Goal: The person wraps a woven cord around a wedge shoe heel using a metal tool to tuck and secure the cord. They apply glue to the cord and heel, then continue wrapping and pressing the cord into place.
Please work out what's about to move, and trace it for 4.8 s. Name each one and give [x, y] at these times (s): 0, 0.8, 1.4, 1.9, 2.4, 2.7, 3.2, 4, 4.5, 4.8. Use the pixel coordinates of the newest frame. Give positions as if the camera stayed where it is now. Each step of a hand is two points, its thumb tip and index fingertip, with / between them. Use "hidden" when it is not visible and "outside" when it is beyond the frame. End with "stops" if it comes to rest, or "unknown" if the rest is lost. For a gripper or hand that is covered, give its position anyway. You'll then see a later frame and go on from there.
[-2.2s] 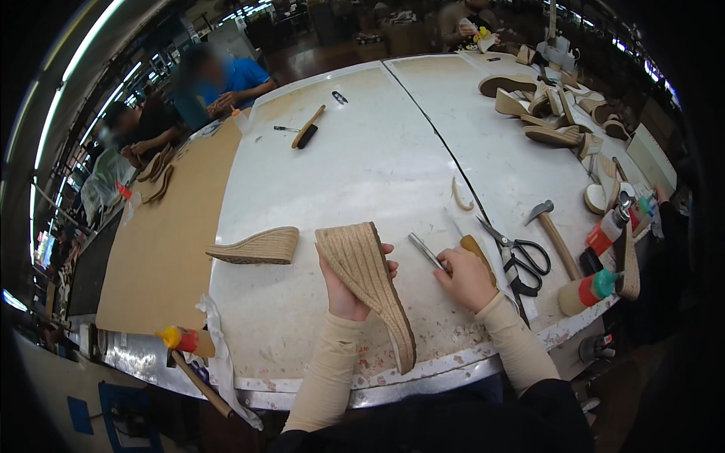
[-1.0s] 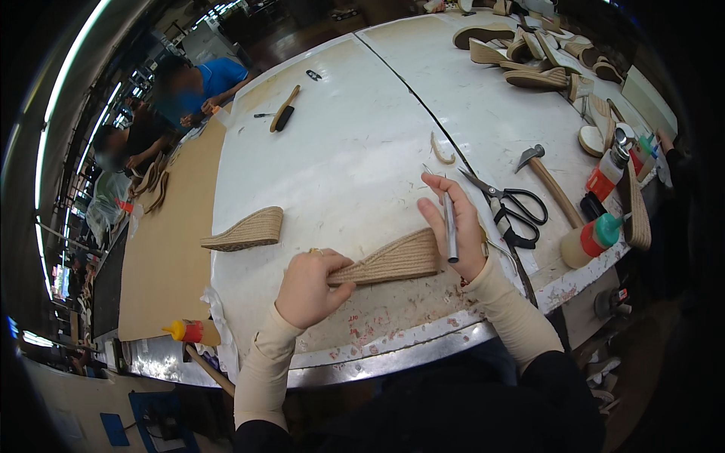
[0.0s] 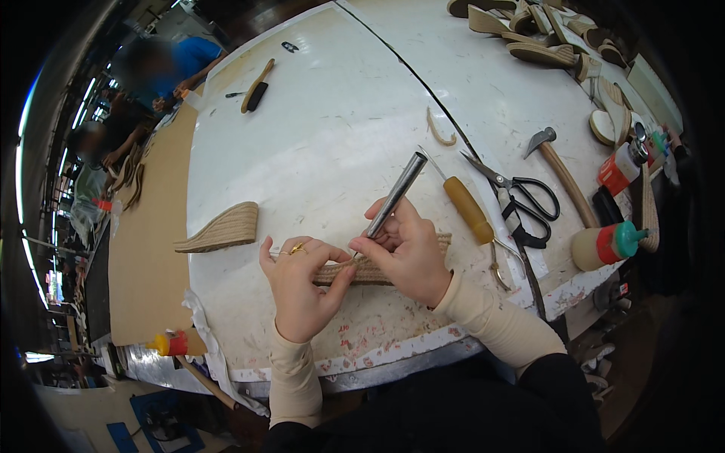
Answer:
steel-handled awl: [394, 198] [373, 175] [370, 185] [376, 187] [379, 192] [381, 192] [384, 192] stops
right hand: [357, 240]/[372, 216] [350, 224]/[363, 201] [348, 236]/[362, 207] [348, 236]/[362, 207] [352, 238]/[363, 211] [352, 240]/[365, 214] [354, 239]/[366, 216] [353, 239]/[366, 219] [352, 241]/[365, 219] [351, 244]/[362, 223]

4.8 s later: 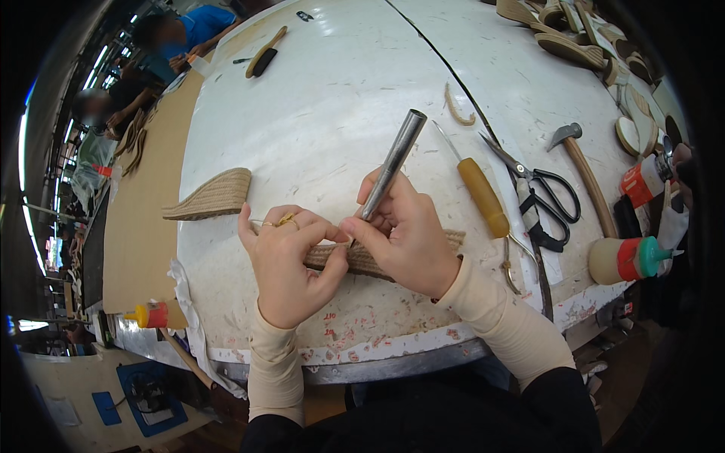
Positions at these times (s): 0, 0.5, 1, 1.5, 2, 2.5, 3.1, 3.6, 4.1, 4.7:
steel-handled awl: [389, 171] [391, 171] [416, 157] [415, 172] [420, 172] [422, 173] [427, 170] [414, 181] [422, 170] [412, 180]
left hand: [338, 250]/[335, 242] [340, 248]/[338, 246] [327, 254]/[325, 233] [331, 237]/[285, 187] [343, 240]/[293, 186] [348, 238]/[299, 191] [337, 240]/[297, 193] stops
right hand: [345, 222]/[360, 198] [346, 220]/[363, 196] [358, 205]/[377, 181] [357, 213]/[377, 191] [360, 216]/[378, 193] [358, 214]/[378, 192] [355, 215]/[377, 195] [350, 225]/[369, 206] [355, 211]/[377, 197] [348, 222]/[367, 207]

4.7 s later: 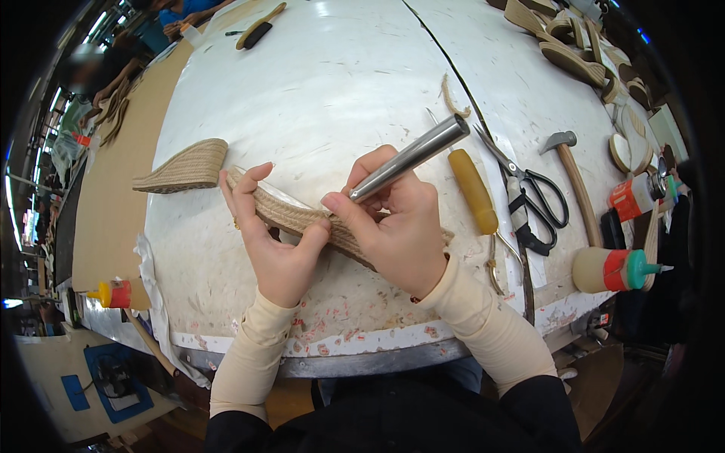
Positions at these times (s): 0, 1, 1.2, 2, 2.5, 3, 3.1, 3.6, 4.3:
steel-handled awl: [403, 163] [412, 158] [409, 159] [410, 155] [407, 162] [414, 158] [414, 159] [417, 155] [428, 159]
left hand: [318, 222]/[270, 166] [304, 226]/[300, 196] [312, 227]/[313, 218] [313, 222]/[315, 216] [314, 221]/[314, 217] [316, 223]/[316, 218] [316, 223]/[317, 218] [315, 218]/[316, 218] [319, 215]/[317, 211]

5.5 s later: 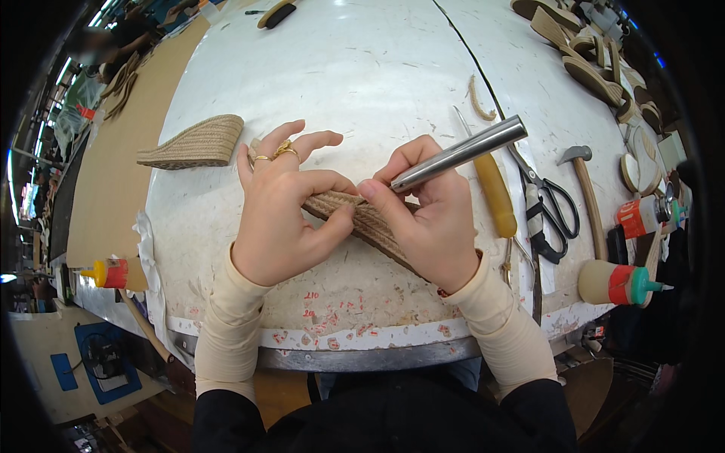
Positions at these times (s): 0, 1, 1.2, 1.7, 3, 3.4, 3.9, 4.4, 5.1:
jute-wrapped wedge sole: [360, 220] [365, 224] [366, 224] [357, 211] [356, 208] [359, 208] [364, 210] [360, 206] [357, 203]
steel-handled awl: [451, 157] [437, 130] [469, 142] [475, 218] [465, 239] [459, 240] [478, 183] [459, 205] [453, 207]
left hand: [341, 211]/[343, 201] [339, 209]/[340, 203] [337, 209]/[341, 199] [327, 196]/[298, 118] [347, 204]/[278, 127] [350, 208]/[285, 131] [342, 203]/[290, 139] [333, 209]/[291, 132] [345, 212]/[297, 129]
right hand: [362, 189]/[384, 178] [358, 173]/[381, 159] [377, 167]/[400, 155] [393, 192]/[400, 186] [385, 219]/[397, 218] [379, 220]/[393, 217] [387, 196]/[397, 188] [376, 209]/[384, 201] [372, 214]/[376, 205]

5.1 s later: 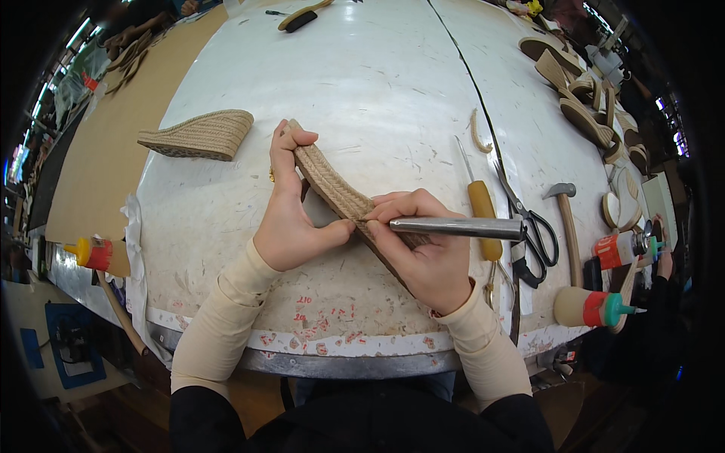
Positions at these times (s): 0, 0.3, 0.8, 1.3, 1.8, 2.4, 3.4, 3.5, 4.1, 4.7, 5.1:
jute-wrapped wedge sole: [360, 215] [360, 213] [358, 210] [359, 209] [365, 218] [347, 201] [345, 205] [345, 205] [345, 206] [344, 204] [330, 210]
steel-handled awl: [450, 228] [441, 196] [448, 207] [447, 214] [524, 200] [470, 209] [460, 221] [458, 227] [464, 218] [462, 216] [485, 224]
left hand: [346, 222]/[310, 135] [347, 222]/[313, 140] [344, 217]/[313, 136] [345, 215]/[312, 139] [340, 210]/[302, 136] [358, 220]/[362, 188] [363, 214]/[367, 201] [363, 214]/[367, 201] [362, 213]/[360, 202] [367, 201]/[363, 199] [359, 212]/[362, 195]
right hand: [374, 227]/[380, 219] [373, 214]/[381, 207] [372, 221]/[381, 211] [373, 224]/[383, 216] [450, 187]/[467, 179] [401, 209]/[408, 205] [393, 213]/[402, 212] [393, 212]/[404, 210] [393, 214]/[404, 210] [397, 210]/[407, 206] [415, 216]/[426, 214]

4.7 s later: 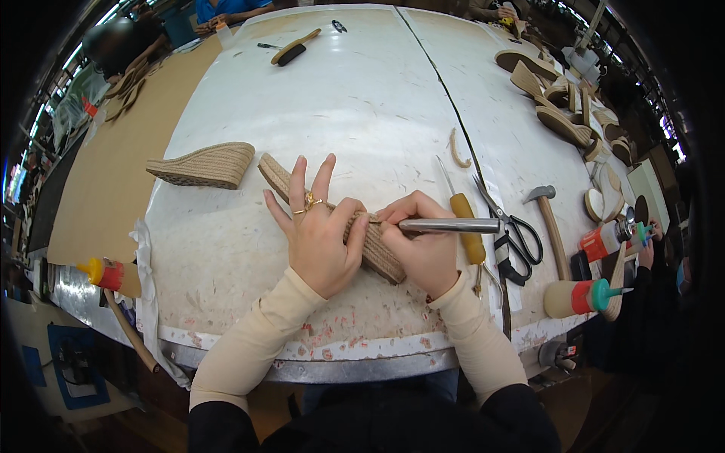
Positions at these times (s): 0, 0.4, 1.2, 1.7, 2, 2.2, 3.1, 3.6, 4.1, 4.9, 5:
jute-wrapped wedge sole: [340, 223] [328, 229] [326, 230] [328, 230] [330, 230] [330, 230] [331, 229] [331, 230] [308, 239] stops
steel-handled awl: [444, 225] [465, 230] [460, 243] [458, 245] [465, 239] [461, 243] [454, 247] [455, 244] [463, 223] [458, 232] [459, 234]
left hand: [360, 219]/[356, 218] [354, 229]/[355, 214] [366, 238]/[366, 216] [367, 237]/[366, 214] [367, 238]/[368, 215] [367, 238]/[367, 215] [386, 257]/[370, 217] [387, 257]/[372, 221] [358, 249]/[349, 224] [371, 253]/[362, 224] [371, 253]/[362, 224]
right hand: [387, 225]/[395, 221] [402, 229]/[412, 226] [395, 237]/[402, 236] [394, 239]/[404, 236] [400, 235]/[407, 233] [399, 236]/[406, 235] [393, 239]/[400, 239] [395, 236]/[404, 238] [403, 230]/[416, 223] [395, 232]/[409, 226] [395, 233]/[409, 228]

